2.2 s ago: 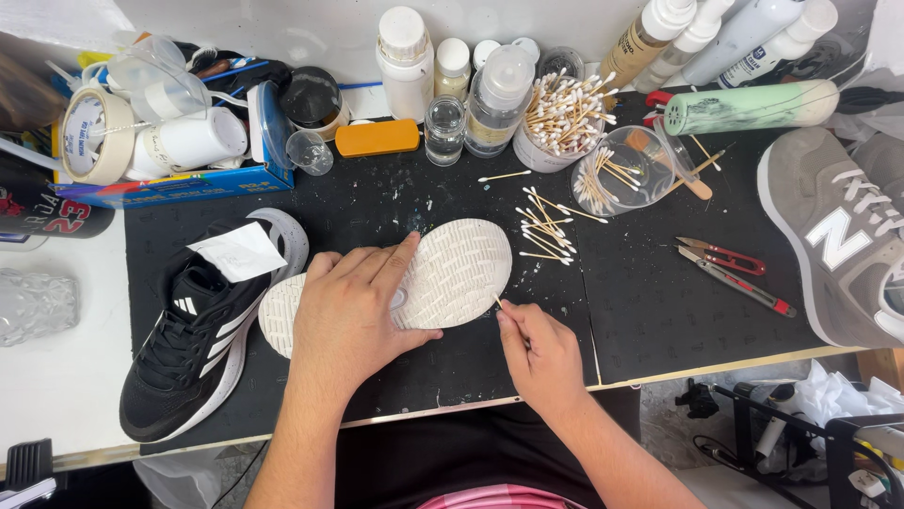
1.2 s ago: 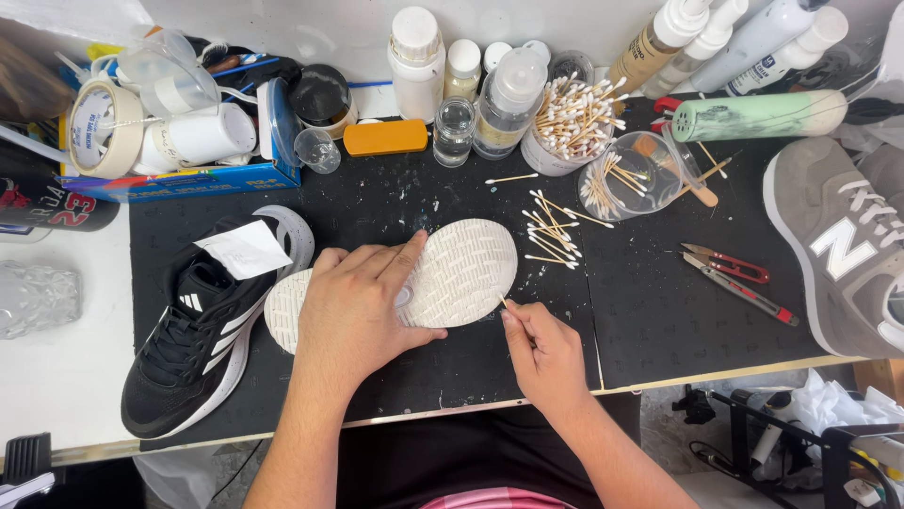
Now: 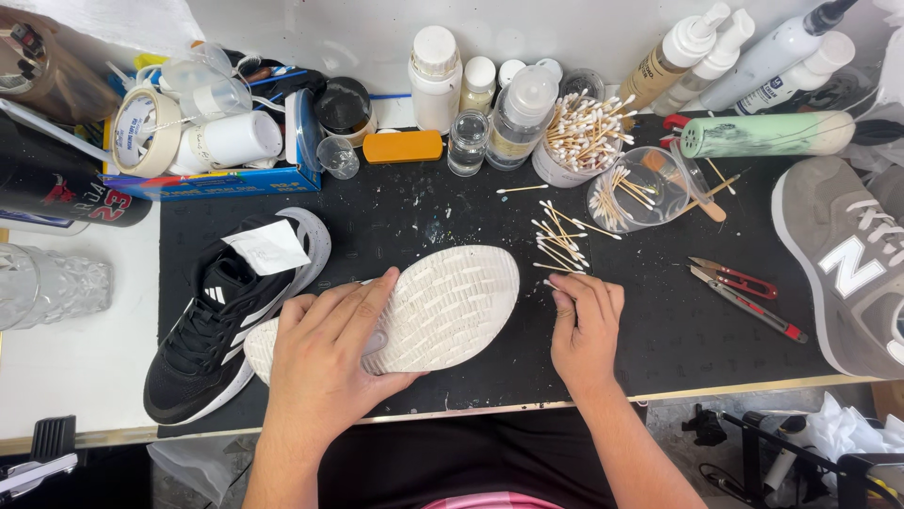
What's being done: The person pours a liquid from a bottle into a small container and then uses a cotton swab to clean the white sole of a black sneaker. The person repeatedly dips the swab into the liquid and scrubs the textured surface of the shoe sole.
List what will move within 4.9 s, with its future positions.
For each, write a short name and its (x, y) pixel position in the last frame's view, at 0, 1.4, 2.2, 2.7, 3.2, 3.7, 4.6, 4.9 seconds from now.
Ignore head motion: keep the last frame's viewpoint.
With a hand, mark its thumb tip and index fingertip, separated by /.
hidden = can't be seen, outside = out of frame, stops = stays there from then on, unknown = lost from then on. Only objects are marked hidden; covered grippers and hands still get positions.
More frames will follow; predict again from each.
wooden cotton swab: hidden hidden (542, 227) (505, 141) (489, 132) (517, 287) (508, 298) (508, 296)
left hand: (417, 377)/(392, 273) (439, 372)/(420, 257) (434, 370)/(416, 259) (432, 374)/(417, 254) (443, 380)/(426, 248) (473, 361)/(454, 232) stops
right hand: (556, 293)/(553, 279) (573, 241)/(573, 232) (544, 224)/(539, 210) (518, 147)/(525, 143) (490, 140)/(500, 132) (526, 301)/(528, 282) (509, 312)/(502, 289) (508, 308)/(503, 287)

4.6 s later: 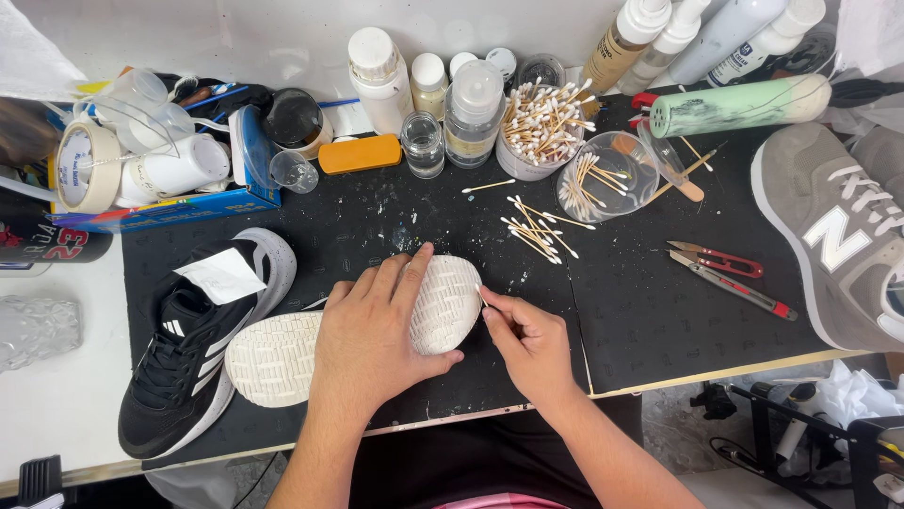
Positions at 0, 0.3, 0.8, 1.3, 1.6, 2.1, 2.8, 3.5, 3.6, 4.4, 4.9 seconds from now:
right hand: (488, 315)/(480, 292) (487, 311)/(480, 290) (487, 314)/(481, 303) (485, 299)/(480, 290) (486, 305)/(479, 297) (482, 313)/(476, 305) (476, 317)/(477, 323) (479, 308)/(473, 305) (480, 306)/(473, 302) (482, 318)/(477, 316) (483, 308)/(480, 313)

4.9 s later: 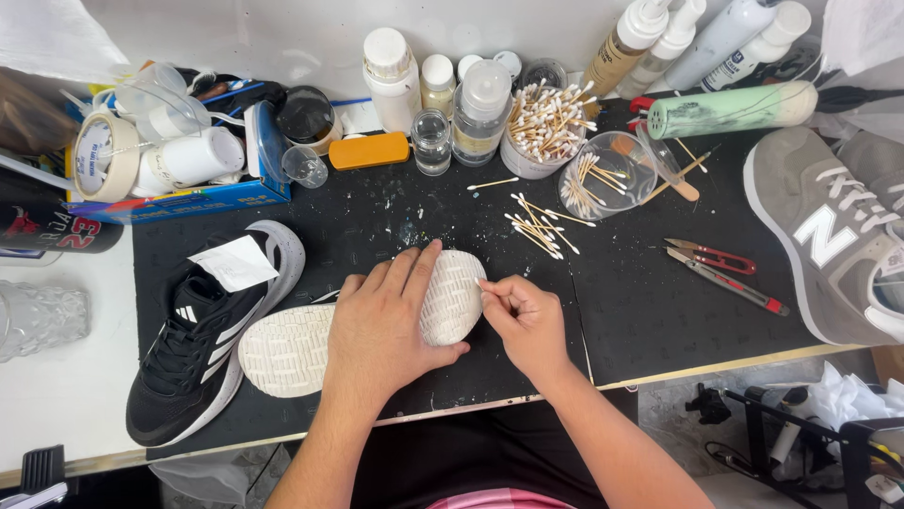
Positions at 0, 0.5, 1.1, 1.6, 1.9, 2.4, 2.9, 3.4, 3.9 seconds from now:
wooden cotton swab: (484, 287) (484, 306) (482, 298) (482, 292) (484, 294) (475, 290) (476, 293) (481, 301) (479, 278)
right hand: (486, 298)/(484, 303) (482, 308)/(480, 310) (480, 308)/(477, 306) (481, 298)/(475, 296) (483, 300)/(476, 297) (475, 300)/(472, 296) (476, 304)/(471, 300) (478, 308)/(475, 304) (486, 282)/(478, 276)

